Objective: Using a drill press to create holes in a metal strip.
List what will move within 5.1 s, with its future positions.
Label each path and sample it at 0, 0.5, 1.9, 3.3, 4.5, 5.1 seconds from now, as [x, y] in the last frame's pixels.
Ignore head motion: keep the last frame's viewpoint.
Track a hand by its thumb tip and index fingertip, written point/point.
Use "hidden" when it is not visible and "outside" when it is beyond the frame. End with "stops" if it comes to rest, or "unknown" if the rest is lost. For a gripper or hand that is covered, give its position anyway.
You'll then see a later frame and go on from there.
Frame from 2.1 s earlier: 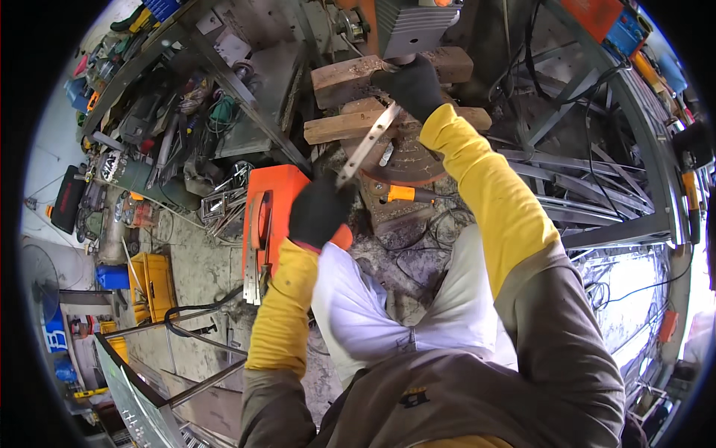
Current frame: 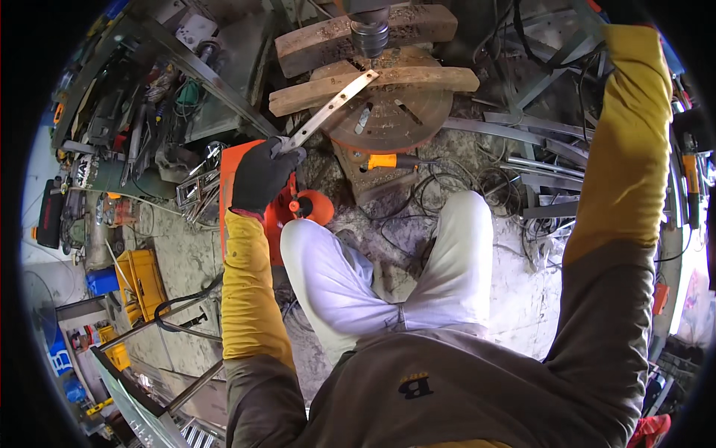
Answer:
metal strip with holes: [326, 112] [330, 109] [326, 93] [325, 95] [334, 85] [337, 103]
drill press feed handle: hidden [464, 12] [451, 17] outside hidden hidden
left hand: [301, 152]/[295, 150] [302, 152]/[294, 150] [291, 114]/[276, 114] [295, 120]/[276, 118] [297, 115]/[281, 123] [310, 151]/[297, 151]
right hand: outside [454, 52]/[447, 38] [440, 36]/[436, 29] [454, 23]/[455, 16] outside [344, 38]/[357, 19]

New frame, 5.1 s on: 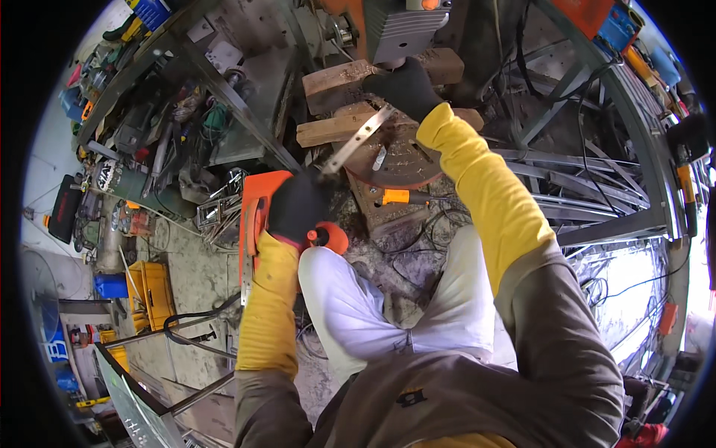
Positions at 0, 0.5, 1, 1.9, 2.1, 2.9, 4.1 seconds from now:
metal strip with holes: [356, 141] [340, 133] [342, 139] [348, 123] [354, 137] [269, 155] [264, 232]
left hand: [331, 183]/[319, 182] [312, 163]/[301, 162] [316, 176]/[308, 165] [317, 154]/[306, 142] [329, 178]/[313, 170] [262, 212]/[259, 214] [264, 244]/[254, 243]
right hand: [364, 82]/[375, 65] [364, 83]/[373, 63] [366, 86]/[372, 72] [379, 82]/[377, 73] [359, 78]/[373, 65] [448, 106]/[440, 96] [462, 214]/[461, 198]

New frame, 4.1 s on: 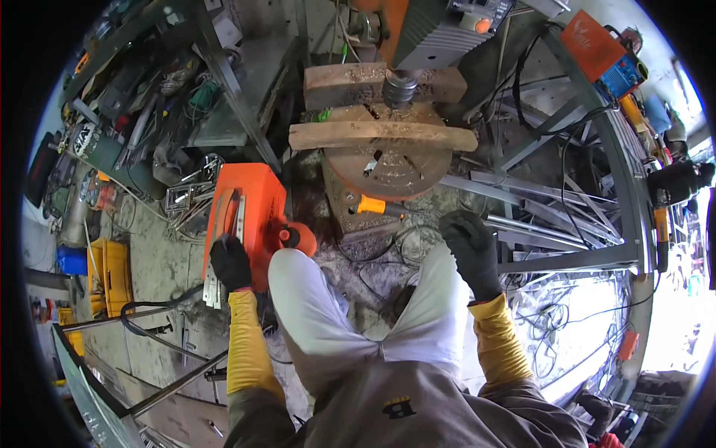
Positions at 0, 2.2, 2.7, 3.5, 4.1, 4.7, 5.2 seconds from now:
metal strip with holes: [239, 224] [242, 243] stops
chuck key on a yellow cord: hidden hidden hidden hidden hidden [261, 247] [351, 235]
left hand: [238, 237]/[228, 234] [155, 360]/[164, 356] unknown
right hand: [450, 234]/[450, 219] [442, 226]/[440, 215] [424, 222]/[417, 211] [445, 187]/[446, 171] [420, 282]/[415, 267] [352, 240]/[352, 214] [380, 239]/[371, 231]

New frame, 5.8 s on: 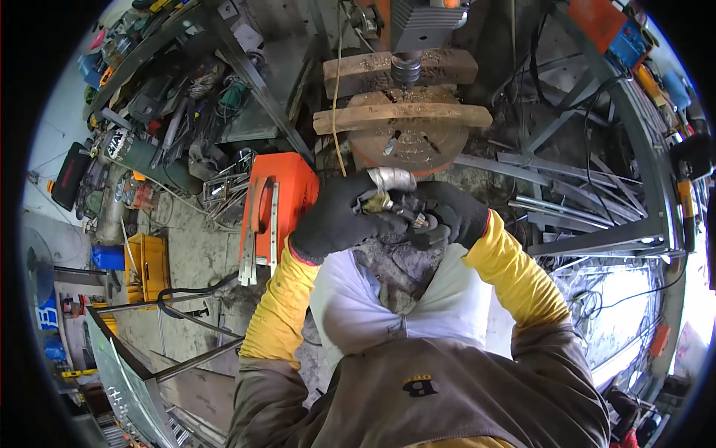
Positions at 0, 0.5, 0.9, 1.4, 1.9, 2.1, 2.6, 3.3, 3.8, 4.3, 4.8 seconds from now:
chuck key on a yellow cord: [388, 205] [374, 100] [384, 92] [383, 84] [373, 84] hidden hidden hidden [399, 90] hidden hidden
drill chuck: [405, 68] [403, 72] [403, 76] [401, 74] [391, 73] hidden hidden hidden [414, 73] stops
left hand: [397, 222]/[407, 193] [382, 108]/[378, 100] [389, 97]/[388, 86] [385, 93]/[386, 84] [379, 93]/[381, 84] [402, 99]/[405, 93] [330, 93]/[334, 87] [343, 73]/[358, 75] [396, 99]/[391, 100] [401, 107]/[389, 106] [407, 115]/[396, 113]
right hand: [411, 211]/[404, 224] [409, 77]/[410, 66] [393, 68]/[398, 69] [393, 65]/[403, 66] [387, 65]/[392, 65] [396, 63]/[399, 60] [378, 65]/[396, 49] [398, 72]/[393, 60] [393, 70]/[400, 53] [420, 116]/[421, 102] [417, 98]/[418, 86]

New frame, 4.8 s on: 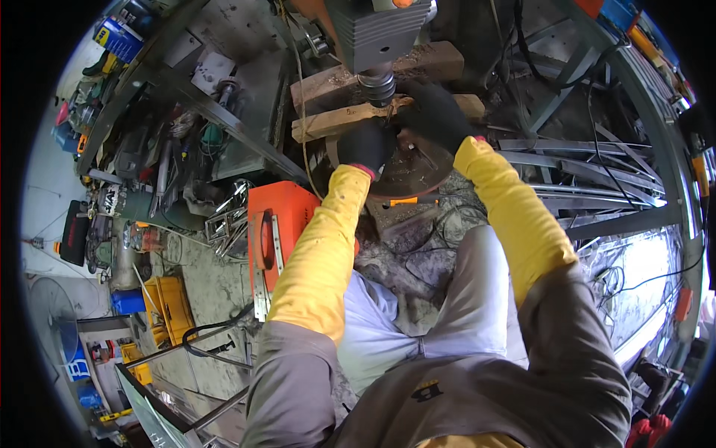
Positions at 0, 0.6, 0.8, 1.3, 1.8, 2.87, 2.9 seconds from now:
twist drill bit: [389, 111] [443, 177] [436, 207] [427, 243] [417, 260] [422, 250] [423, 250]
left hand: [391, 127]/[379, 126] [383, 165]/[365, 137] [419, 211]/[416, 190] [413, 261]/[417, 239] [385, 261]/[395, 239] [420, 275]/[415, 253] [418, 275]/[415, 252]
right hand: [397, 108]/[396, 93] [460, 195]/[443, 184] [459, 233]/[439, 211] [438, 276]/[426, 254] [437, 281]/[417, 264] [425, 284]/[410, 254] [424, 285]/[410, 254]

